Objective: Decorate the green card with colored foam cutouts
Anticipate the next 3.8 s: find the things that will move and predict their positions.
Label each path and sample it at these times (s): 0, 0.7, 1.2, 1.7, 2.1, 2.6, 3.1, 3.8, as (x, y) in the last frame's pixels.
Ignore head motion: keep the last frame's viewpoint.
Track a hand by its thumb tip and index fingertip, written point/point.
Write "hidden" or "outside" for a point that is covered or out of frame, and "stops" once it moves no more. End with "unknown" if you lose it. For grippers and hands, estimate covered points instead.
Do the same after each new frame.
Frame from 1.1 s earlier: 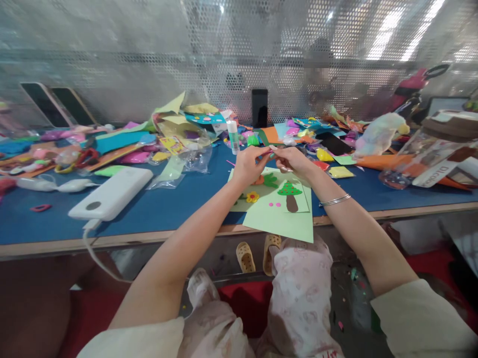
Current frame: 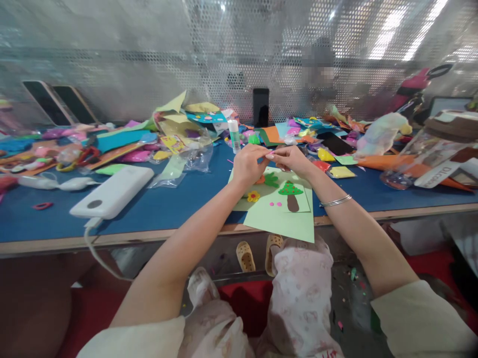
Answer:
left hand: (273, 155)/(272, 153) (275, 160)/(275, 148) (270, 155)/(271, 154) (270, 162)/(273, 133) (275, 161)/(276, 151) (274, 159)/(270, 158) (279, 162)/(280, 146) (275, 157)/(274, 156)
right hand: (270, 155)/(275, 165) (273, 154)/(276, 162) (272, 149)/(280, 167) (275, 148)/(285, 164) (276, 156)/(277, 164) (274, 147)/(279, 163) (276, 149)/(282, 160) (277, 143)/(279, 163)

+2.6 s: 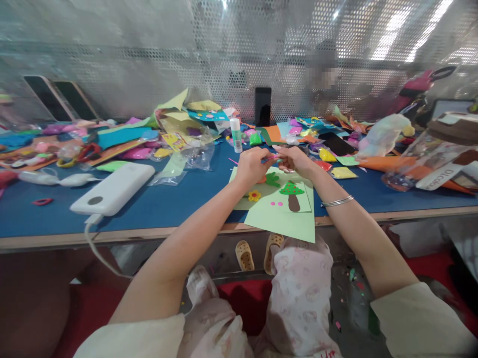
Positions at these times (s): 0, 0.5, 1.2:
left hand: (276, 159)/(271, 158) (280, 161)/(282, 146) (276, 156)/(276, 156)

